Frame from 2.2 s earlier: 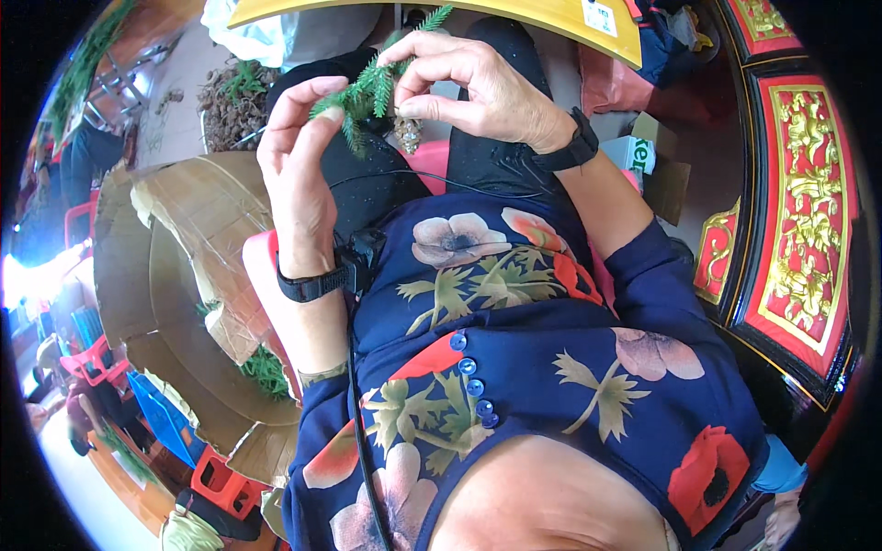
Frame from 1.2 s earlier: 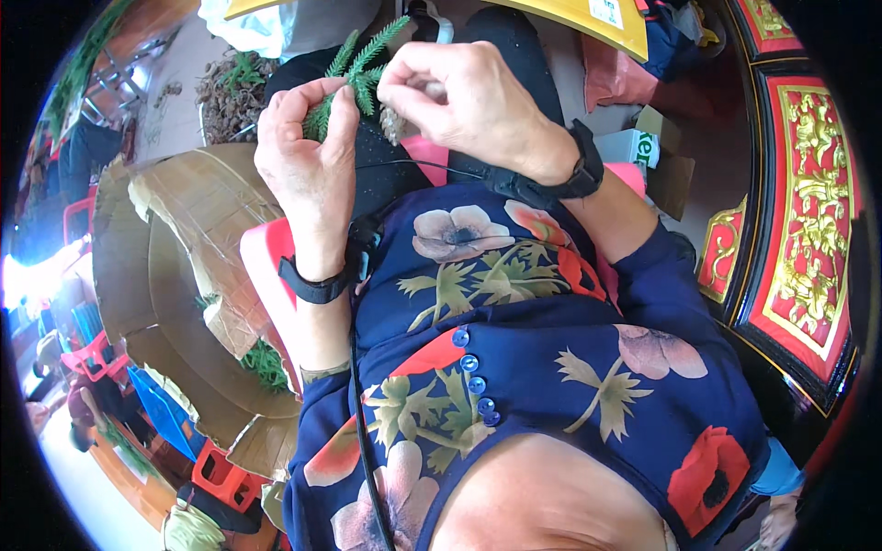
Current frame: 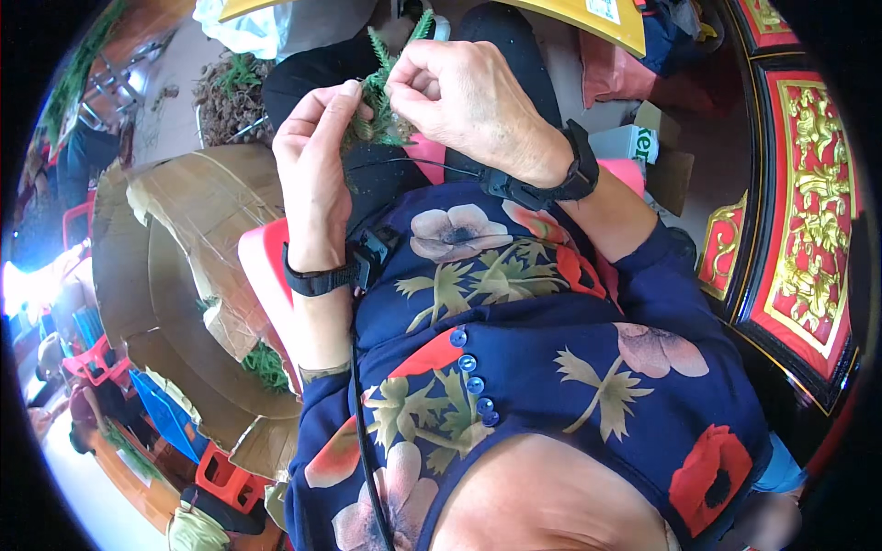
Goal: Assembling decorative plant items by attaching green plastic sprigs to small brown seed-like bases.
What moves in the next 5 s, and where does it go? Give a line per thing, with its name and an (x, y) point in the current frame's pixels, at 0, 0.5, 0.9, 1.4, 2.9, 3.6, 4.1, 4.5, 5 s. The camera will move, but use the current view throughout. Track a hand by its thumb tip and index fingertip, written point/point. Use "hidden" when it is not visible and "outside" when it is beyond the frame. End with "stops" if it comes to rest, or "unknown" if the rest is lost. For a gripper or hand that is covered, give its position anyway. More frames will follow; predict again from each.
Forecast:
green plastic sprig with pine cone: (380, 91) (369, 90) (353, 91) (353, 83) (379, 93) (394, 119) (399, 144) (367, 135) (374, 99)
left hand: (350, 91)/(358, 85) (349, 93)/(360, 86) (324, 96)/(339, 86) (319, 92)/(335, 81) (370, 95)/(375, 93) (380, 110)/(390, 101) (367, 121)/(378, 111) (385, 127)/(388, 125) (354, 99)/(359, 98)
right hand: (399, 89)/(406, 83) (386, 98)/(399, 91) (371, 119)/(369, 87) (366, 116)/(356, 80) (393, 71)/(380, 53) (388, 95)/(388, 91) (393, 110)/(384, 107) (382, 114)/(389, 106) outside

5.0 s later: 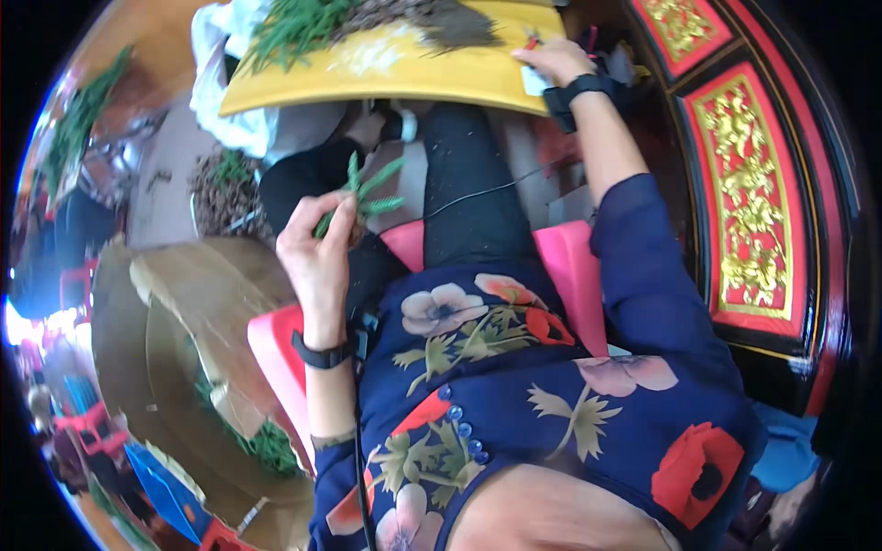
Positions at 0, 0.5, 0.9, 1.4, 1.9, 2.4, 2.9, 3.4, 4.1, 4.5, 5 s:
green plastic sprig with pine cone: (358, 201) (341, 201) (343, 204) (354, 227) (360, 250) (359, 241) (364, 256) (366, 259) stops
red-handled pliers: (533, 40) (527, 57) (502, 66) (359, 178) (350, 194) (366, 186) (359, 201) (360, 208) stops
left hand: (343, 202)/(346, 201) (329, 196)/(330, 189) (326, 197)/(328, 188) (329, 215)/(335, 210) (327, 232)/(343, 222) (337, 226)/(343, 218) (333, 238)/(344, 229) (337, 247)/(349, 233) (336, 252)/(352, 239) (333, 244)/(350, 228) (327, 243)/(345, 224)
right hand: (517, 55)/(549, 48) (528, 74)/(549, 66) (507, 78)/(516, 61) (396, 158)/(368, 149) (387, 179)/(348, 172) (416, 164)/(364, 172) (397, 185)/(355, 178) (397, 193)/(356, 186) (395, 194)/(357, 193) (390, 203)/(364, 195) (392, 204)/(373, 191)

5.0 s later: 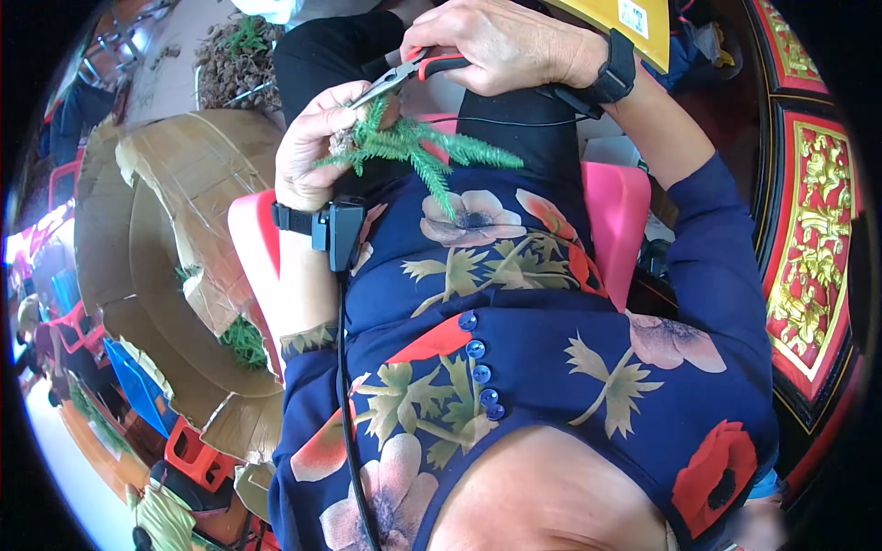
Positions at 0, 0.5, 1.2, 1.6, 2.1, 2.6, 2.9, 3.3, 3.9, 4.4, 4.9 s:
green plastic sprig with pine cone: (389, 142) (376, 81) (373, 79) (391, 108) (390, 93) (364, 73) (359, 67) (360, 70) (373, 82) (344, 48) (357, 49)
red-handled pliers: (412, 67) (416, 40) (410, 47) (412, 41) (411, 31) (407, 47) (406, 48) (399, 50) (375, 33) (391, 32) (396, 35)
left hand: (350, 112)/(377, 92) (349, 67)/(356, 61) (360, 65)/(359, 63) (350, 70)/(365, 58) (348, 68)/(367, 53) (346, 59)/(346, 51) (342, 57)/(339, 49) (345, 53)/(342, 46) (339, 57)/(347, 50) (337, 52)/(327, 37) (342, 50)/(333, 35)
right hand: (444, 81)/(424, 61) (448, 40)/(437, 30) (457, 56)/(454, 53) (446, 46)/(437, 32) (452, 49)/(446, 35) (442, 68)/(440, 54) (445, 69)/(445, 56) (434, 71)/(435, 58) (407, 11)/outside (418, 53)/(427, 49) (430, 55)/(438, 56)

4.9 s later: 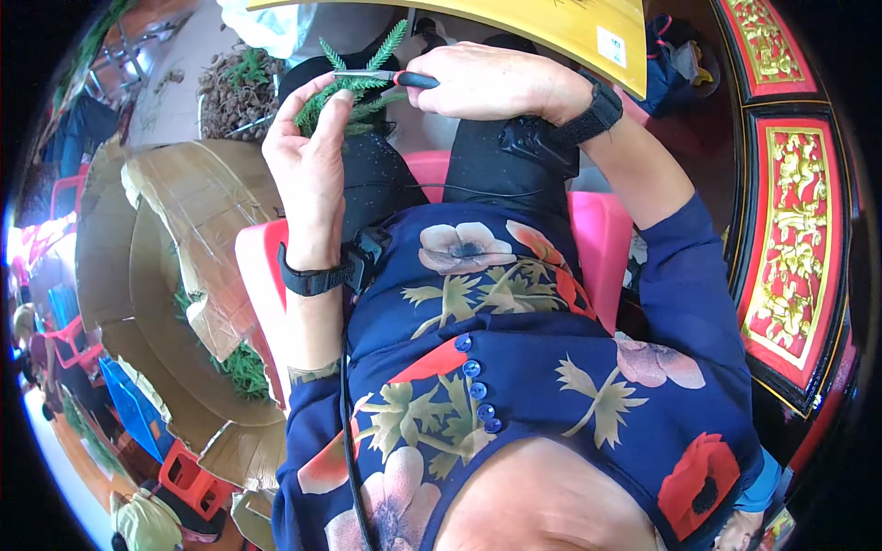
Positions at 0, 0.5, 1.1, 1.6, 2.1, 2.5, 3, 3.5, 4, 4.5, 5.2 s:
green plastic sprig with pine cone: (358, 91) (359, 100) (361, 95) (360, 99) (372, 114) outside hidden hidden hidden hidden hidden
red-handled pliers: (393, 77) (388, 84) (392, 76) (394, 73) (392, 75) outside outside (620, 16) stops
thin dark wire: hidden hidden hidden hidden hidden hidden hidden hidden hidden outside (328, 65)
left hand: (345, 91)/(336, 76) (348, 96)/(338, 84) (346, 100)/(340, 87) (349, 102)/(342, 83) (352, 111)/(329, 77) (347, 89)/(327, 67) (374, 104)/(362, 79) (422, 44)/(410, 27) outside outside (334, 79)/(332, 43)
right hand: (425, 96)/(431, 97) (429, 107)/(439, 100) (424, 99)/(429, 89) (432, 93)/(436, 82) (437, 97)/(445, 82) outside outside (603, 22)/(634, 20) outside outside (391, 60)/(381, 50)

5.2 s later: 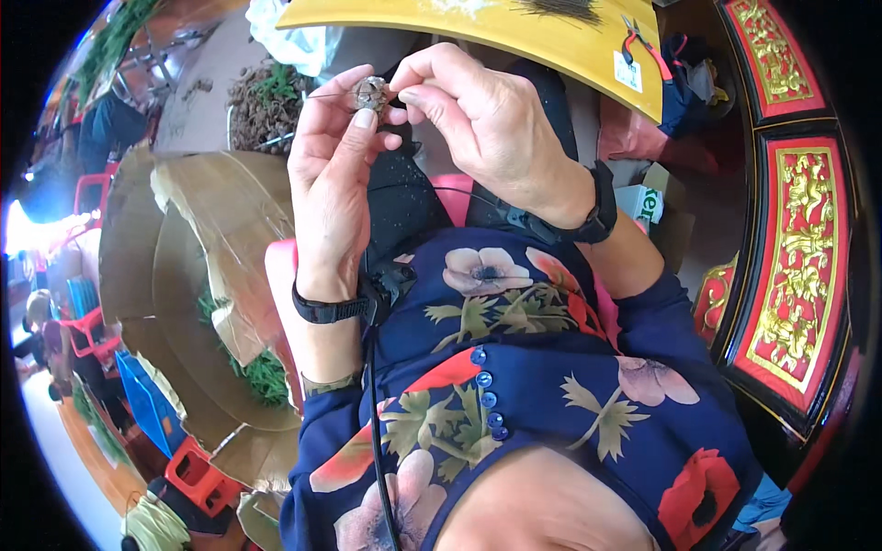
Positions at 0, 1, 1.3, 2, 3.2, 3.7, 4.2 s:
small brown pine cone: (371, 94) (368, 101) (387, 106) (394, 105) (381, 113) (376, 118) (390, 124)
thin dark wire: (361, 92) (389, 95) (395, 103) (393, 102) (373, 108) (390, 124) (399, 119)
left hand: (367, 106)/(364, 70) (371, 117)/(364, 82) (395, 123)/(380, 89) (392, 119)/(382, 80) (347, 115)/(358, 91) (345, 120)/(357, 92) (352, 121)/(373, 97)
right hand: (421, 90)/(411, 80) (426, 100)/(426, 88) (422, 111)/(425, 101) (422, 102)/(444, 95) (420, 118)/(429, 113) (414, 130)/(426, 126) (435, 111)/(436, 109)

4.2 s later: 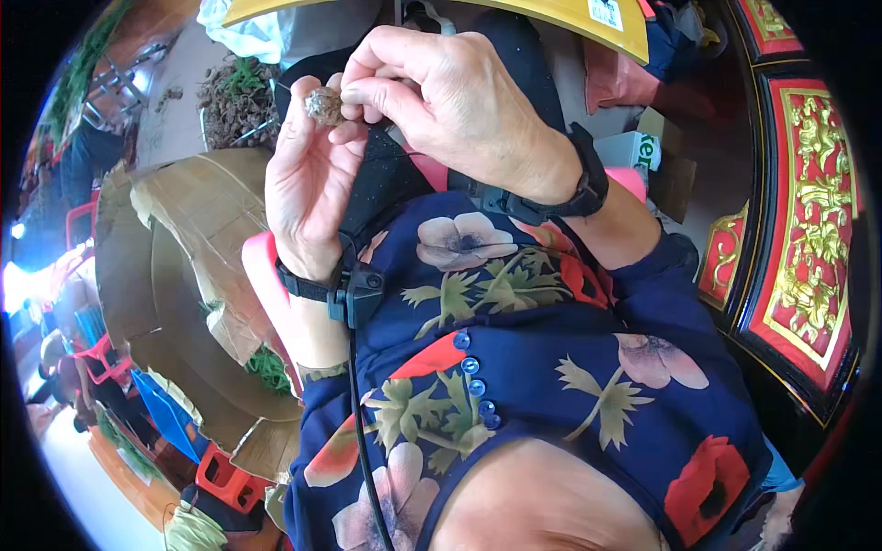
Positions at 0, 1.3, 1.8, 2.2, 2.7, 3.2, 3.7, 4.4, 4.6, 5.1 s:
small brown pine cone: (324, 106) (349, 117) (365, 113) (355, 113) (354, 120) (361, 113) (364, 113) (393, 117) (381, 87) (378, 64)
thin dark wire: (331, 99) (359, 73) (354, 71) (353, 71) (356, 89) (364, 94) (370, 100) (377, 64) (379, 54) (384, 29)
left hand: (283, 113)/(301, 82) (315, 105)/(330, 93) (349, 97)/(359, 93) (338, 104)/(364, 112) (346, 115)/(368, 115) (375, 111)/(389, 114) (358, 109)/(380, 114) (382, 102)/(415, 124) (399, 79)/(400, 89) (399, 61)/(391, 67)
right hand: (368, 82)/(368, 80) (378, 58)/(369, 49) (358, 86)/(355, 91) (362, 83)/(362, 87) (381, 101)/(376, 93) (388, 95)/(378, 89) (387, 74)/(380, 65) (409, 94)/(405, 85) (404, 80)/(403, 64) (399, 40)/(388, 48)

